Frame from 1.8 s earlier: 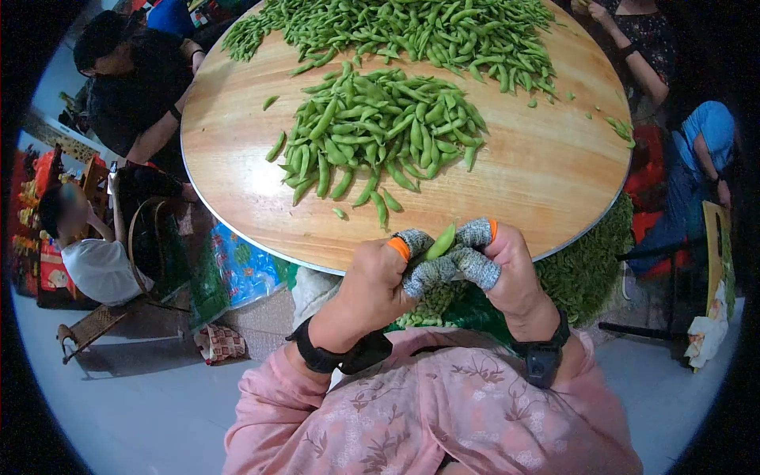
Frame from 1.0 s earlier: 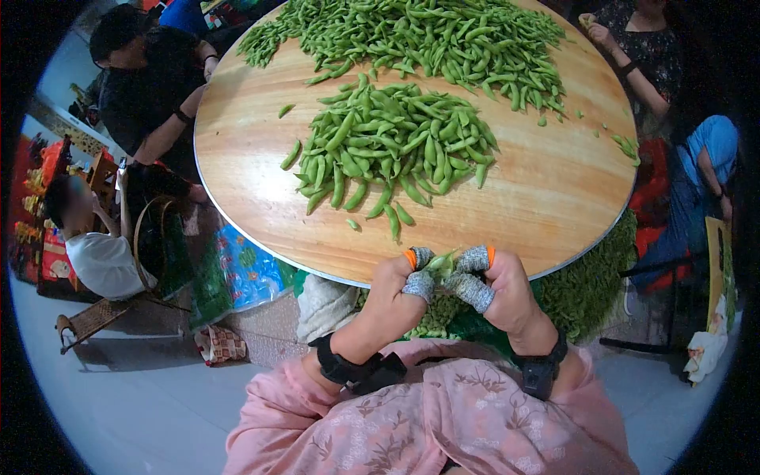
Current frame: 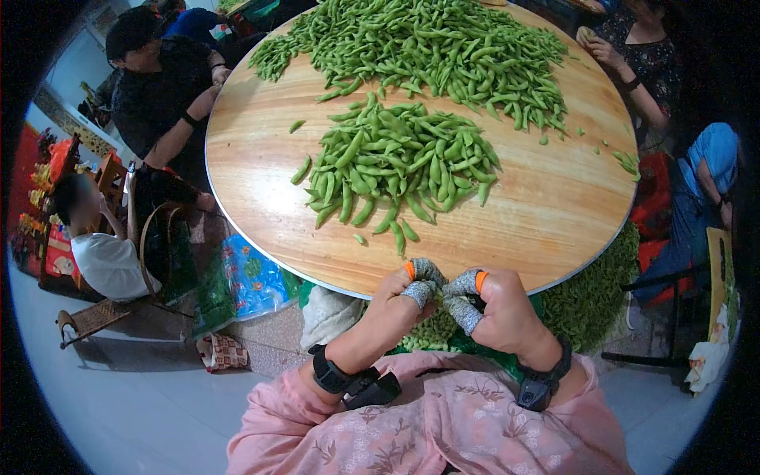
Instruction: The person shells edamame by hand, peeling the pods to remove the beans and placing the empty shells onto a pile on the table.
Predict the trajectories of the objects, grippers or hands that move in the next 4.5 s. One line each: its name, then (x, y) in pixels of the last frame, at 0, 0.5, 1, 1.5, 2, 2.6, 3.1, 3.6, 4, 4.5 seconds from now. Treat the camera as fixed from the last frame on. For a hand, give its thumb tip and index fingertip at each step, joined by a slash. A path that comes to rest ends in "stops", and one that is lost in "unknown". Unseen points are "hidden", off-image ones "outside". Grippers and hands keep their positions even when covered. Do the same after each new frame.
green edamame pod: (438, 297) (451, 285) (615, 237) (617, 218) stops
green edamame pod: (398, 239) (398, 239) (395, 226) (445, 272) (456, 273) (458, 279) (457, 282) (439, 270) (446, 278) (463, 283)
left hand: (430, 289)/(441, 286) (442, 288)/(457, 275) (395, 251)/(384, 248) (427, 288)/(430, 271) (423, 302)/(438, 273) (424, 303)/(437, 281) (448, 291)/(448, 286) (425, 265)/(433, 259) (435, 280)/(444, 272) (442, 306)/(449, 288)
right hand: (461, 302)/(454, 296) (471, 294)/(465, 281) (595, 266)/(600, 247) (462, 265)/(449, 257) (470, 280)/(460, 272) (469, 283)/(461, 279) (468, 280)/(462, 275) (477, 293)/(465, 268) (469, 286)/(464, 278) (479, 281)/(469, 276)

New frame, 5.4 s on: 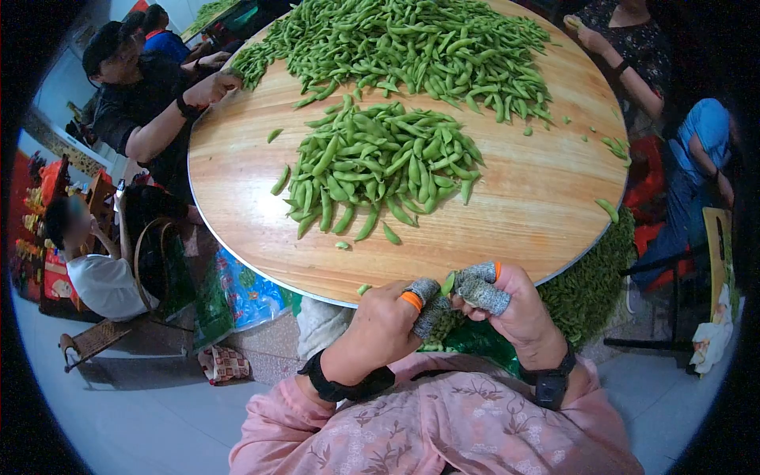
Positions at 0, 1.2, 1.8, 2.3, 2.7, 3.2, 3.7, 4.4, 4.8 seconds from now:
green edamame pod: (448, 284) (447, 302) (445, 310) (442, 302) (440, 303) (434, 313) (581, 248) hidden hidden
green edamame pod: (391, 234) (391, 234) (391, 234) (391, 234) (391, 234) (391, 234) (391, 234) (405, 238) (415, 241)
left hand: (419, 317)/(433, 289) (443, 322)/(443, 311) (431, 322)/(438, 319) (437, 323)/(437, 304) (440, 322)/(442, 318) (420, 332)/(441, 316) (412, 324)/(416, 308) (388, 240)/(374, 237) (408, 251)/(410, 254)
right hand: (466, 288)/(456, 291) (456, 310)/(450, 307) (453, 318)/(447, 313) (451, 310)/(439, 295) (449, 308)/(444, 301) (449, 313)/(440, 305) (596, 249)/(597, 238) (551, 254)/(552, 240) (458, 278)/(450, 262)

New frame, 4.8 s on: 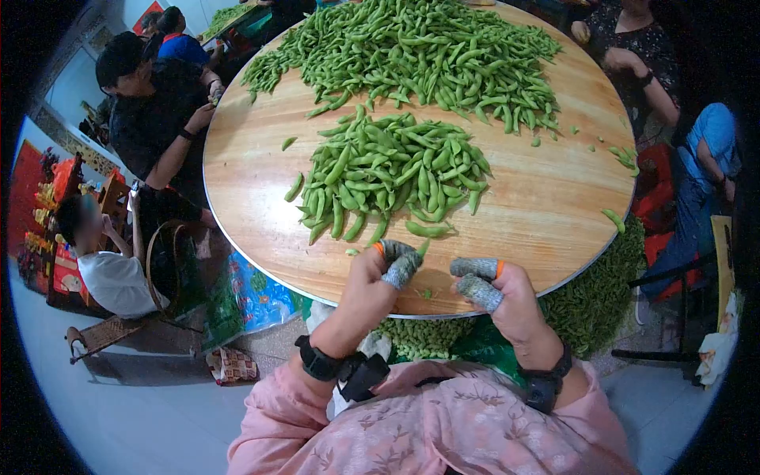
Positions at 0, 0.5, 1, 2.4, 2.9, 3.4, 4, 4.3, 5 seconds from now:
green edamame pod: (422, 249) (442, 276) (444, 280) hidden (609, 225) stops
green edamame pod: (426, 229) (426, 229) (426, 229) (440, 233) (453, 280) (459, 279) (457, 284) (456, 284) (450, 286)
left hand: (415, 259)/(417, 262) (434, 290)/(435, 291) (438, 295)/(439, 300) (418, 246)/(417, 227) (423, 299)/(435, 273) (430, 310)/(441, 285) (422, 318)/(437, 290) (436, 306)/(438, 289) (440, 296)/(445, 277)
right hand: (463, 286)/(455, 270) (454, 287)/(447, 286) (456, 289)/(450, 289) (609, 272)/(614, 255) (471, 277)/(461, 261) (474, 282)/(464, 277) (475, 282)/(464, 284) (467, 283)/(461, 284) (468, 299)/(461, 289)

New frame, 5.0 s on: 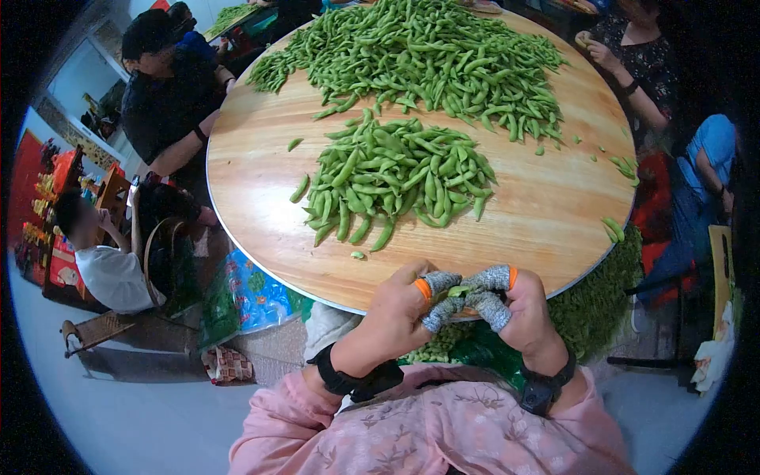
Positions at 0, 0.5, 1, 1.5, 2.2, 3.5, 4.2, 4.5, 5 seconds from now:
green edamame pod: (458, 290) (449, 289) (460, 277) (451, 287) (445, 293) (559, 247) stops
green edamame pod: (343, 221) (343, 221) (343, 221) (343, 221) (343, 221) hidden (427, 273) (427, 276) (434, 274)
left hand: (446, 299)/(451, 281) (439, 309)/(444, 274) (435, 312)/(442, 291) (439, 317)/(439, 305) (431, 310)/(439, 302) (336, 244)/(320, 241) (417, 296)/(412, 285) (418, 298)/(413, 286) (421, 305)/(415, 284)
right hand: (474, 303)/(467, 293) (464, 294)/(463, 284) (460, 291)/(456, 294) (452, 307)/(447, 304) (453, 311)/(447, 304) (454, 299)/(447, 287) (439, 290)/(431, 291) (438, 291)/(432, 291) (443, 288)/(439, 284)

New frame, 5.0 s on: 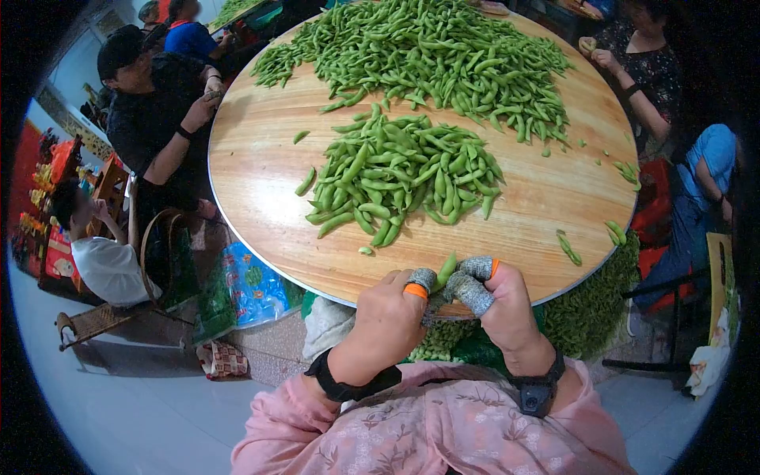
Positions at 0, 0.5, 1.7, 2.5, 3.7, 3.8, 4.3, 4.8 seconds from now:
green edamame pod: (446, 271) (446, 284) (439, 293) (507, 290) (583, 225) stops
green edamame pod: (335, 222) (335, 222) (335, 222) (335, 222) (373, 261) (393, 247) (448, 282) (449, 293)
left hand: (431, 301)/(427, 280) (426, 294)/(431, 301) (435, 303)/(436, 294) (453, 311)/(453, 264) (367, 262)/(361, 256) (389, 273)/(383, 257) (441, 308)/(445, 299) (419, 324)/(430, 310)
right hand: (456, 285)/(451, 281) (455, 294)/(452, 288) (454, 299)/(449, 293) (508, 297)/(503, 263) (518, 270)/(514, 255) (487, 279)/(483, 260) (470, 281)/(459, 277) (465, 289)/(454, 293)

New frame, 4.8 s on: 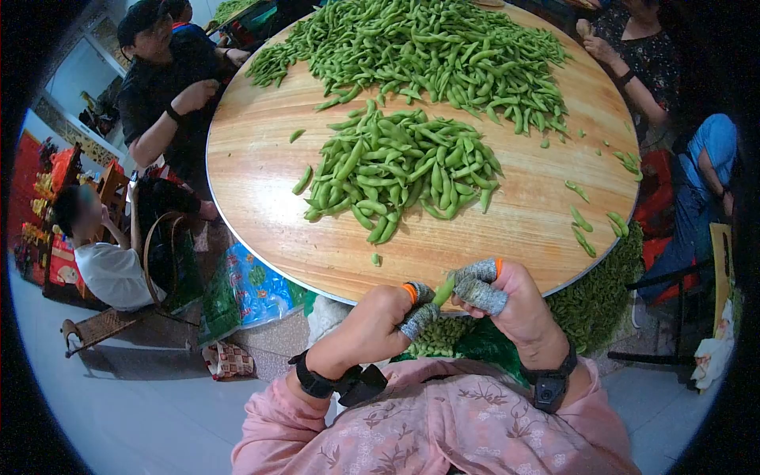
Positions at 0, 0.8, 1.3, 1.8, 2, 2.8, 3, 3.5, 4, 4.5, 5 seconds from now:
green edamame pod: (444, 290) (445, 286) (452, 279) (449, 281) (446, 280) (596, 205) stops
green edamame pod: hidden hidden (323, 211) (323, 211) (323, 211) (405, 228) (429, 233) (456, 270) (457, 269) (451, 270) (450, 285)
left hand: (417, 321)/(428, 307) (427, 299)/(425, 303) (438, 299)/(436, 295) (441, 287)/(442, 288) (437, 296)/(445, 294) (351, 191)/(339, 186) (412, 266)/(408, 255) (417, 318)/(430, 286) (420, 318)/(423, 302) (441, 303)/(439, 292) (436, 298)/(437, 313)
right hand: (462, 285)/(451, 289) (460, 289)/(451, 281) (455, 294)/(444, 287) (458, 296)/(446, 285) (455, 294)/(446, 287) (550, 257)/(548, 244) (479, 274)/(473, 257) (470, 280)/(463, 287) (462, 281)/(459, 283) (458, 284)/(453, 285) (462, 294)/(452, 288)

